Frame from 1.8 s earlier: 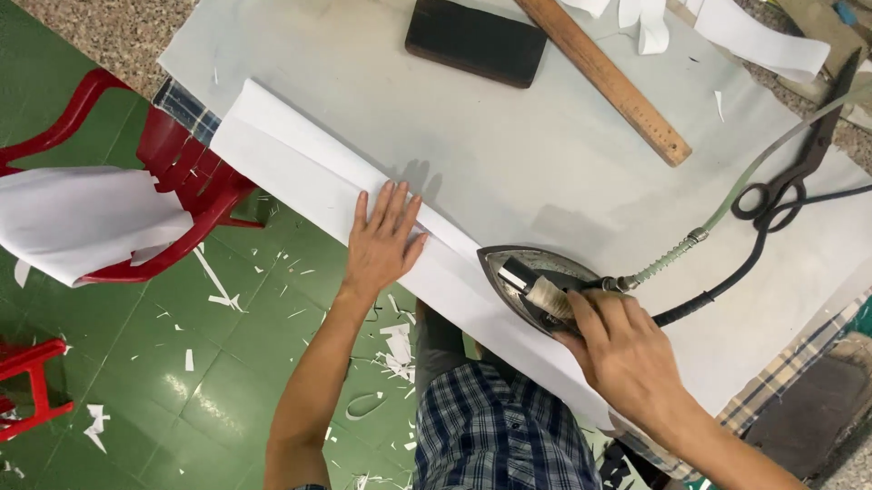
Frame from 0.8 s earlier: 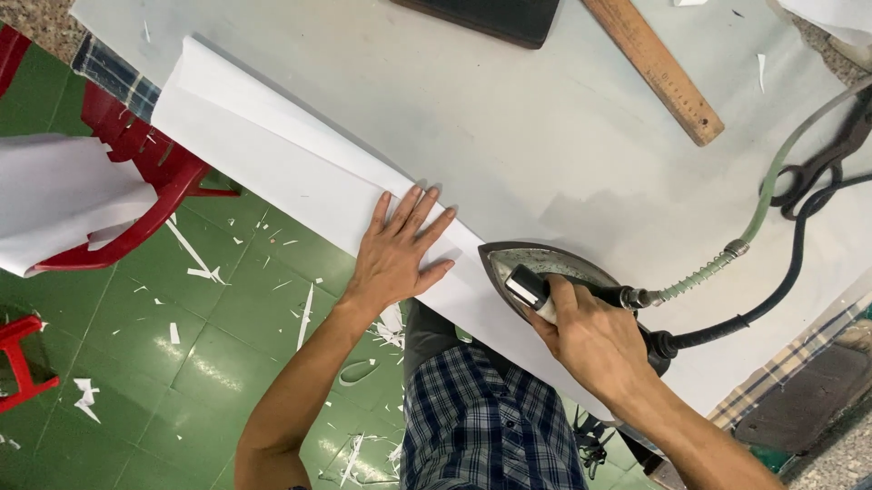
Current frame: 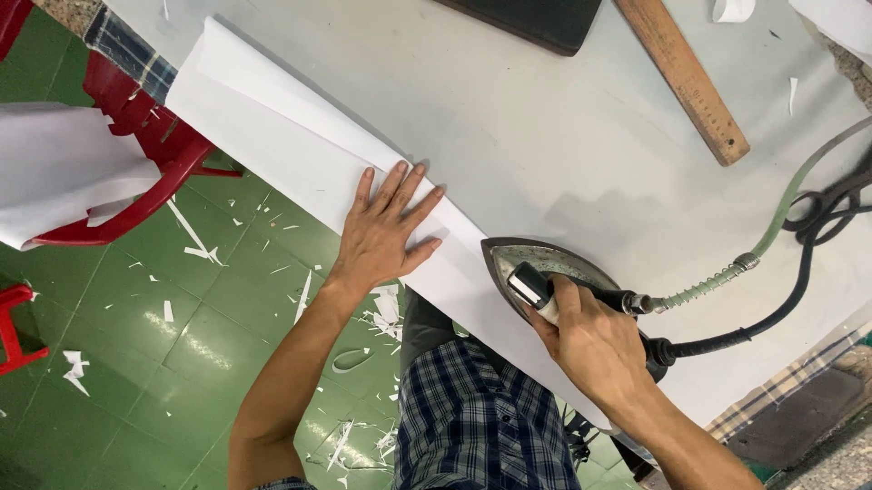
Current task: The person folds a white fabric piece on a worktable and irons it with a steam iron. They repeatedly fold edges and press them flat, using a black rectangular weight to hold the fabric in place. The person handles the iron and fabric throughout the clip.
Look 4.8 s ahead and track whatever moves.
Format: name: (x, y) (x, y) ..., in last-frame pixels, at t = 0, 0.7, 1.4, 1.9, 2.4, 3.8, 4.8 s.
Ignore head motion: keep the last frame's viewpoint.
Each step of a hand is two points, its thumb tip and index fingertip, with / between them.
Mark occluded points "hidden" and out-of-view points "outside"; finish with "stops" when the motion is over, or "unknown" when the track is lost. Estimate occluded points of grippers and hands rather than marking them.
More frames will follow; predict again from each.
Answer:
steam iron: (563, 295) (535, 268) (511, 242) (508, 241) (479, 214) (453, 194) (453, 194)
black rectangular weight: (525, 16) (525, 16) (525, 16) (525, 16) (525, 16) (525, 16) (547, 320)
left hand: (444, 237)/(446, 189) (423, 215)/(423, 165) (401, 193)/(400, 142) (399, 193)/(399, 142) (379, 170)/(379, 118) (362, 163)/(342, 92) (344, 158)/(339, 104)
right hand: (534, 310)/(557, 281) (505, 284)/(533, 252) (483, 258)/(513, 227) (483, 258)/(512, 227) (452, 227)/(483, 199) (465, 79)/(493, 28) (527, 345)/(557, 294)

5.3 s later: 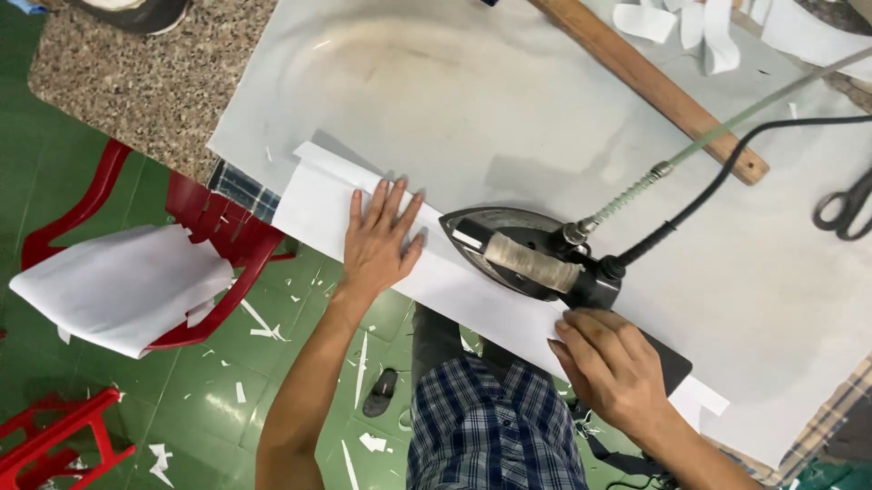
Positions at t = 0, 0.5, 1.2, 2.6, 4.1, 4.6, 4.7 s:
steam iron: (529, 255) (528, 249) (513, 242) (456, 210) (436, 193) (424, 187) (415, 179)
left hand: (423, 231)/(424, 193) (412, 225)/(409, 183) (403, 217)/(399, 173) (379, 207)/(373, 162) (370, 212)/(355, 169) (364, 204)/(354, 165) (359, 198)/(349, 160)
right hand: (552, 339)/(554, 320) (503, 270)/(508, 228) (493, 265)/(498, 226) (469, 269)/(462, 224) (412, 219)/(422, 176) (395, 208)/(417, 173) (385, 198)/(408, 165)

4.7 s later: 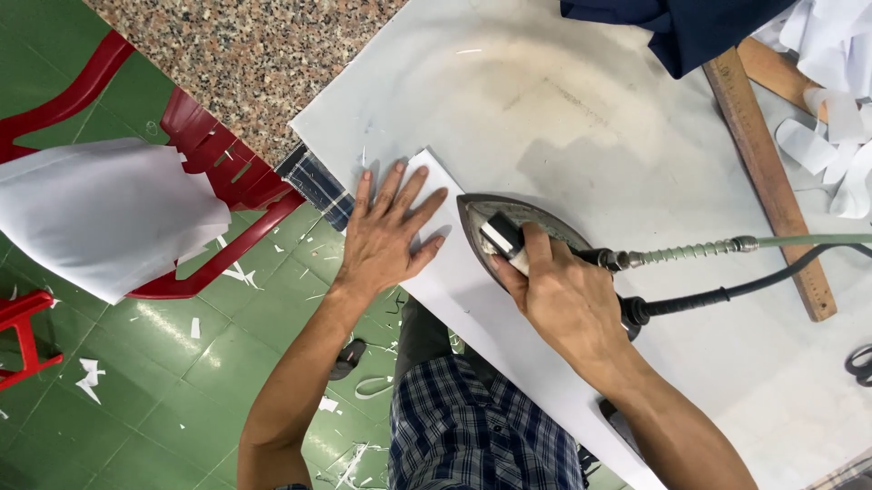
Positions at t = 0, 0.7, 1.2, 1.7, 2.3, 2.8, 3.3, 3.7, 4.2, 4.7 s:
steam iron: (541, 256) (533, 245) (498, 196) (498, 203) (504, 214) (492, 208) (567, 170) (660, 321) (574, 367) outside
black rectangular weight: (627, 433) (627, 433) (627, 433) (627, 433) (639, 452) (570, 345) (482, 241) (453, 200) (443, 187) (608, 380)
left hand: (446, 232)/(448, 188) (440, 219)/(434, 169) (433, 214)/(407, 154) (532, 265)/(464, 240) (636, 457)/(660, 425) (584, 353)/(577, 346) (475, 245)/(509, 238) (426, 227)/(474, 191) (416, 215)/(465, 173) (579, 392)/(632, 374)
right hand: (497, 262)/(530, 232) (486, 245)/(526, 221) (450, 191)/(496, 173) (447, 187)/(491, 168) (447, 188)/(492, 176) (436, 184)/(474, 168) (504, 154)/(539, 134) (622, 276)/(659, 266) (528, 351)/(559, 337) outside/(750, 488)

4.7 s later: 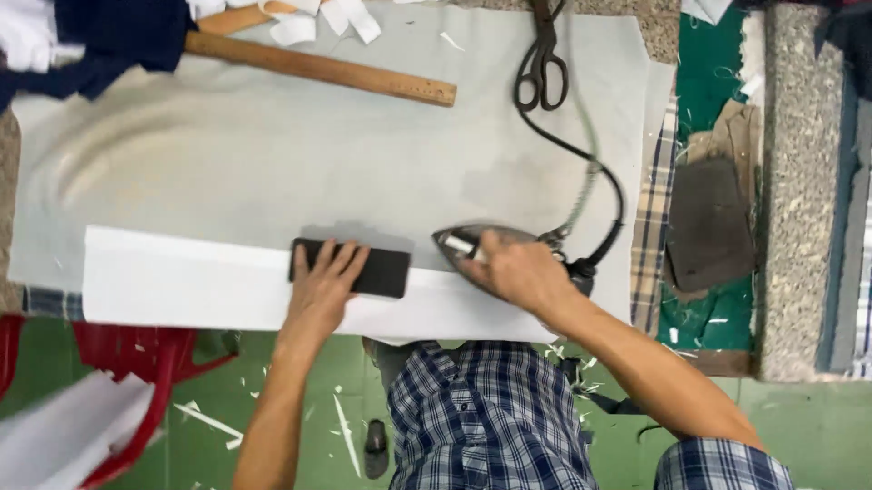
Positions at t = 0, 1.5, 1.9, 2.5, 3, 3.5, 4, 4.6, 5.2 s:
steam iron: (511, 261) (499, 196) (502, 196) (429, 239) (365, 261) (311, 256) (262, 248) (187, 238) (368, 223)
black rectangular weight: (350, 268) (247, 168) (243, 160) stops
left hand: (354, 295)/(370, 249) (267, 206)/(254, 179) (322, 300)/(295, 270) (337, 298)/(309, 267) (292, 289)/(262, 261) (243, 280)/(209, 253) (202, 275)/(167, 250) (173, 271)/(142, 246) (187, 279)/(147, 255)
right hand: (457, 265)/(487, 251) (483, 183)/(505, 165) (484, 185)/(507, 158) (416, 255)/(427, 218) (351, 288)/(349, 252) (298, 287)/(296, 250) (248, 278)/(249, 242) (174, 269)/(180, 231) (344, 248)/(357, 213)

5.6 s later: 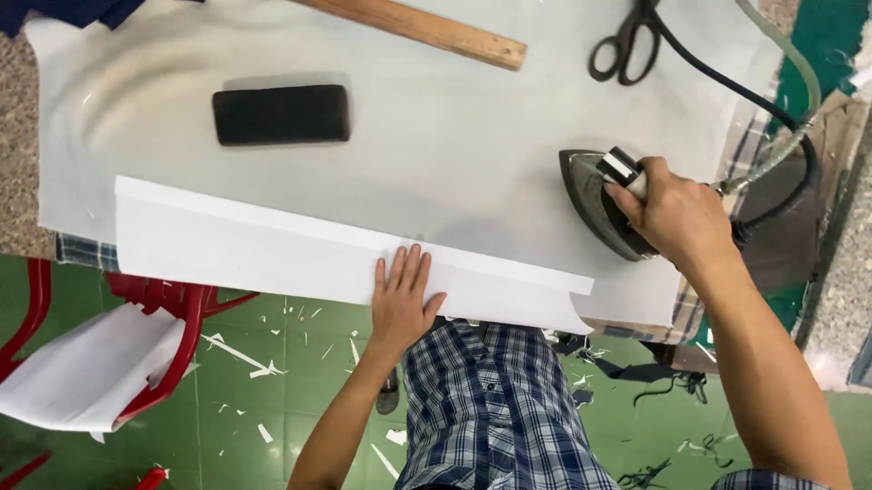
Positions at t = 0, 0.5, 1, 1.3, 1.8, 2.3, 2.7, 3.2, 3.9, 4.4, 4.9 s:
steam iron: (629, 204) (650, 212) (642, 231) (630, 288) (591, 295) (596, 269) (687, 278) (697, 285) (685, 283) (411, 265) (418, 261)
left hand: (445, 293)/(427, 253) (522, 320)/(509, 280) (520, 323)/(502, 285) (512, 309)/(492, 272) (510, 306)/(492, 269) (508, 306)/(478, 270) (555, 326)/(542, 284) (564, 334)/(553, 291) (494, 315)/(474, 281) (541, 322)/(508, 295) (550, 283)/(503, 270)
right hand: (611, 190)/(647, 184) (627, 196)/(656, 185) (620, 217)/(645, 203) (598, 302)/(612, 275) (554, 329)/(565, 297) (558, 287)/(572, 256) (668, 273)/(695, 254) (678, 273)/(701, 258) (649, 280)/(675, 255) (371, 287)/(386, 256) (365, 267)/(387, 238)

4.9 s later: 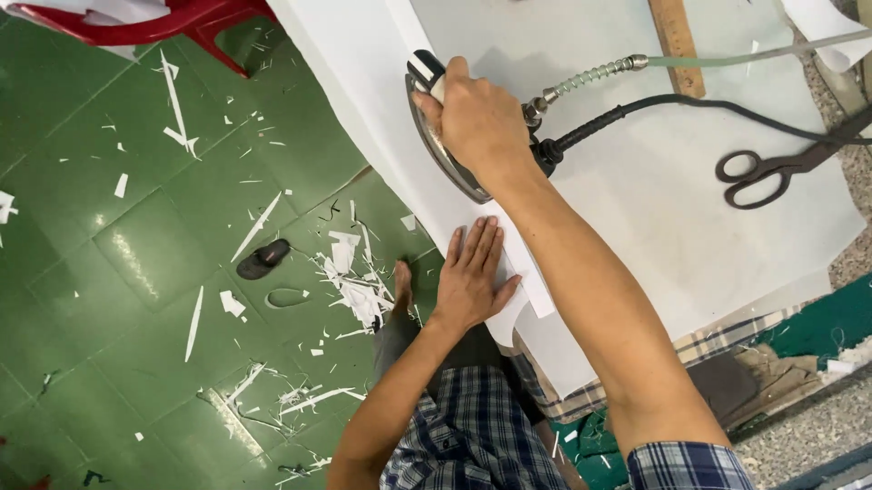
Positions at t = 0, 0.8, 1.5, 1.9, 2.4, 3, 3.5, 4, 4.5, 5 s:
steam iron: (470, 129) (533, 240) (573, 333) (557, 290) (598, 340) (708, 433) (696, 435) stops
black rectangular weight: outside outside outside outside outside (562, 56) (519, 267) outside outside outside
left hand: (519, 274)/(499, 228) (534, 373)/(536, 341) (478, 250)/(492, 209) (479, 249)/(493, 208) (458, 65)/outside (522, 84)/(563, 47) (474, 273)/(516, 276) outside outside outside
right hand: (417, 92)/(457, 93) (492, 221)/(522, 218) (541, 338)/(570, 318) (520, 280)/(550, 266) (588, 325)/(614, 326) (744, 440)/(762, 466) (609, 371)/(649, 412) (277, 251)/(281, 209) (424, 286)/(448, 272) (511, 258)/(538, 243)

